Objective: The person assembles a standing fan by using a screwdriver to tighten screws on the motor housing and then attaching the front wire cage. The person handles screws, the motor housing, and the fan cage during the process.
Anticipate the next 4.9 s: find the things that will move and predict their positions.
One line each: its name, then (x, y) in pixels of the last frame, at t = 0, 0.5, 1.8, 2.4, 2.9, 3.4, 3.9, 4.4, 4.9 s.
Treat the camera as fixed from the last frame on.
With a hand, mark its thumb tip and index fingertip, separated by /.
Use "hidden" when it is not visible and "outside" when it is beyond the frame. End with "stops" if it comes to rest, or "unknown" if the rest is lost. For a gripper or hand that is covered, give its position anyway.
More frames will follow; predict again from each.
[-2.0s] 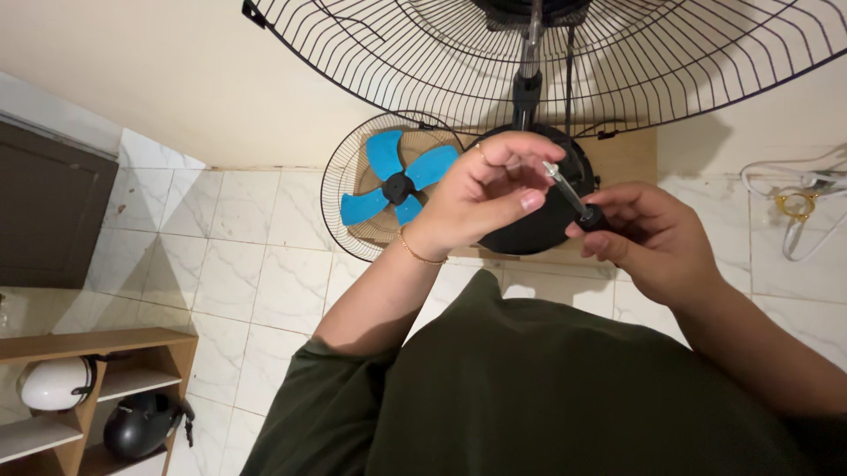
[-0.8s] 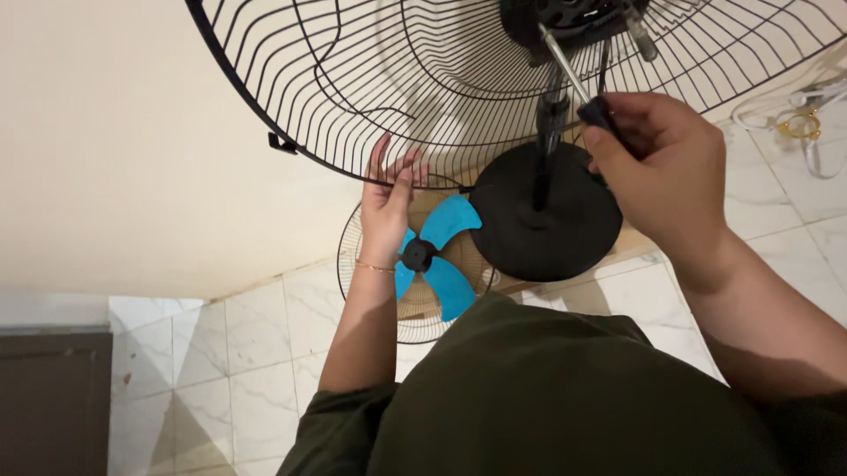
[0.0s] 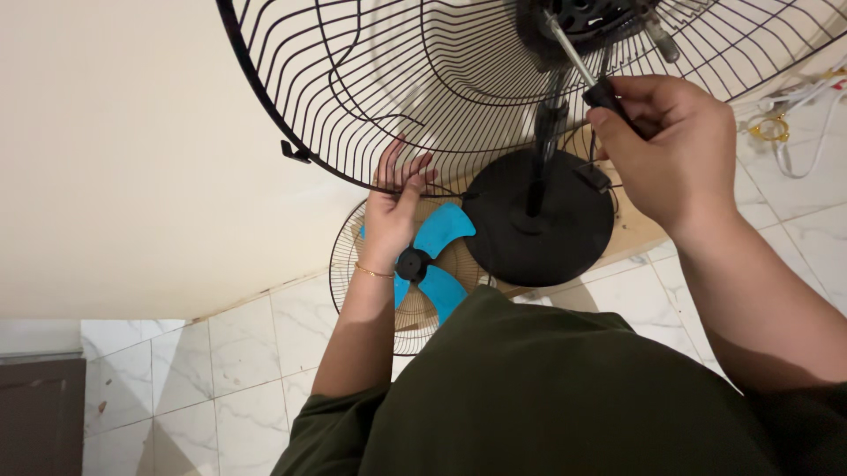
black-handled screwdriver: (598, 91) (603, 90) (575, 82) (573, 75) (622, 82) (621, 66) (639, 77) (654, 57) (645, 44)
black rear wire fan cage: (516, 77) (523, 73) (526, 40) (508, 32) outside outside outside outside outside
small silver screw: (548, 16) (554, 12) (523, 7) (521, 9) (565, 14) (554, 2) (589, 7) outside outside
left hand: (416, 178)/(402, 138) (419, 178)/(406, 136) (406, 170)/(406, 134) (415, 191)/(380, 172) (599, 118)/(625, 83) (621, 77)/(639, 68) (372, 121)/(337, 98) (379, 126)/(359, 102) (386, 126)/(359, 99)
right hand: (598, 114)/(609, 87) (603, 112)/(616, 85) (571, 113)/(602, 75) (581, 105)/(608, 72) (662, 85)/(661, 97) (638, 132)/(666, 95) (680, 122)/(655, 140) (667, 99)/(699, 85) (690, 56)/(650, 88)

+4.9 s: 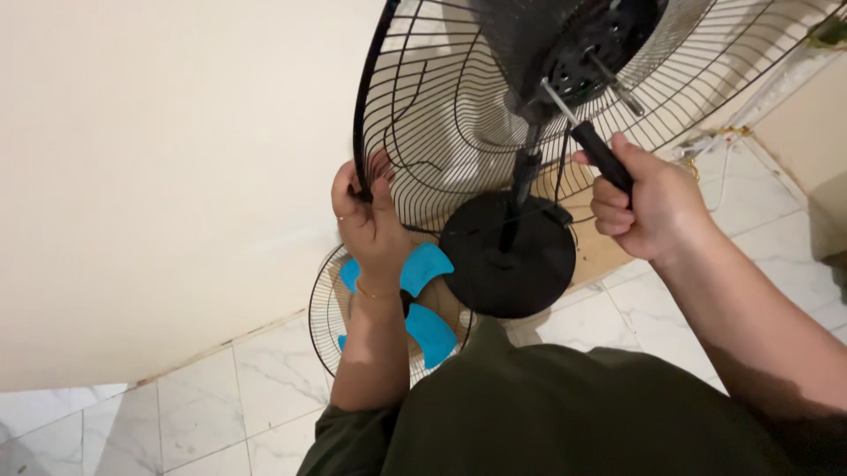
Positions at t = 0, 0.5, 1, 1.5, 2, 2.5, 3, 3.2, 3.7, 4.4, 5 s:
black-handled screwdriver: (585, 134) (581, 131) (596, 135) (580, 146) (588, 143) (595, 145) (591, 149) (593, 149) (586, 149) (585, 139) (586, 146)
black rear wire fan cage: (562, 87) (561, 81) (581, 71) (572, 84) (583, 77) (580, 81) (578, 81) (583, 78) (580, 81) stops
small silver screw: (544, 82) (536, 87) (552, 85) (541, 94) (549, 90) stops
left hand: (380, 187)/(357, 163) (371, 180)/(370, 147) (385, 181)/(380, 145) (388, 181)/(381, 147) (394, 178)/(388, 146) (388, 179)/(384, 147) stops
right hand: (618, 144)/(591, 165) (601, 140)/(585, 158) (591, 161)/(607, 152) (590, 149)/(579, 160) (597, 137)/(574, 154) (591, 164)/(601, 158) (596, 156)/(588, 163) (589, 175)/(604, 161) (588, 161)/(567, 173) (596, 134)/(588, 163) (607, 136)/(587, 165)

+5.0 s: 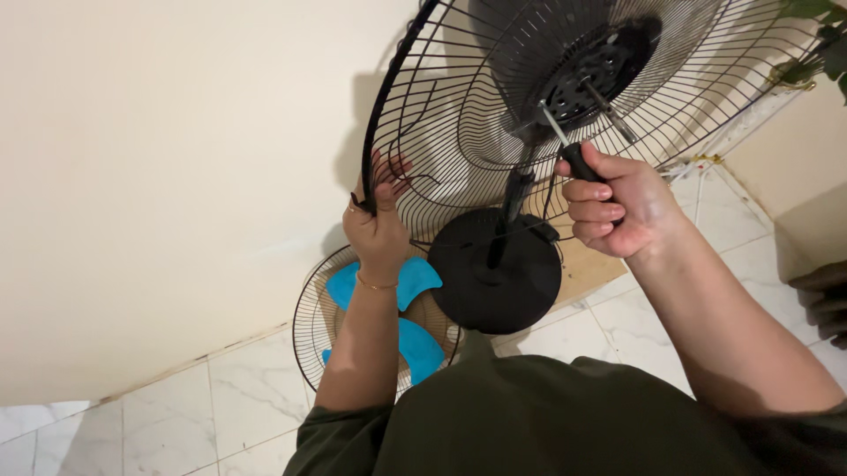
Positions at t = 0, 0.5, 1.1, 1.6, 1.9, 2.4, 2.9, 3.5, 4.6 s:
black-handled screwdriver: (572, 153) (578, 162) (646, 222) (644, 309) (608, 329) (588, 293) (598, 298) (705, 310) (722, 307)
black rear wire fan cage: (562, 95) (561, 106) (521, 130) (399, 205) stops
small silver screw: hidden hidden hidden hidden hidden hidden hidden (677, 322) (654, 256)
left hand: (385, 184)/(379, 153) (387, 178)/(386, 153) (383, 178)/(373, 152) (414, 247)/(350, 266) (539, 322)/(521, 309) (595, 372)/(597, 354) (600, 355)/(600, 340) (690, 329)/(691, 315) (640, 253)/(641, 244)
right hand: (591, 144)/(573, 171) (586, 155)/(561, 182) (660, 216)/(632, 238) (635, 311)/(641, 318) (609, 331)/(609, 333) (586, 294)/(583, 290) (589, 298)/(590, 296) (677, 331)/(676, 326) (721, 337)/(722, 278)

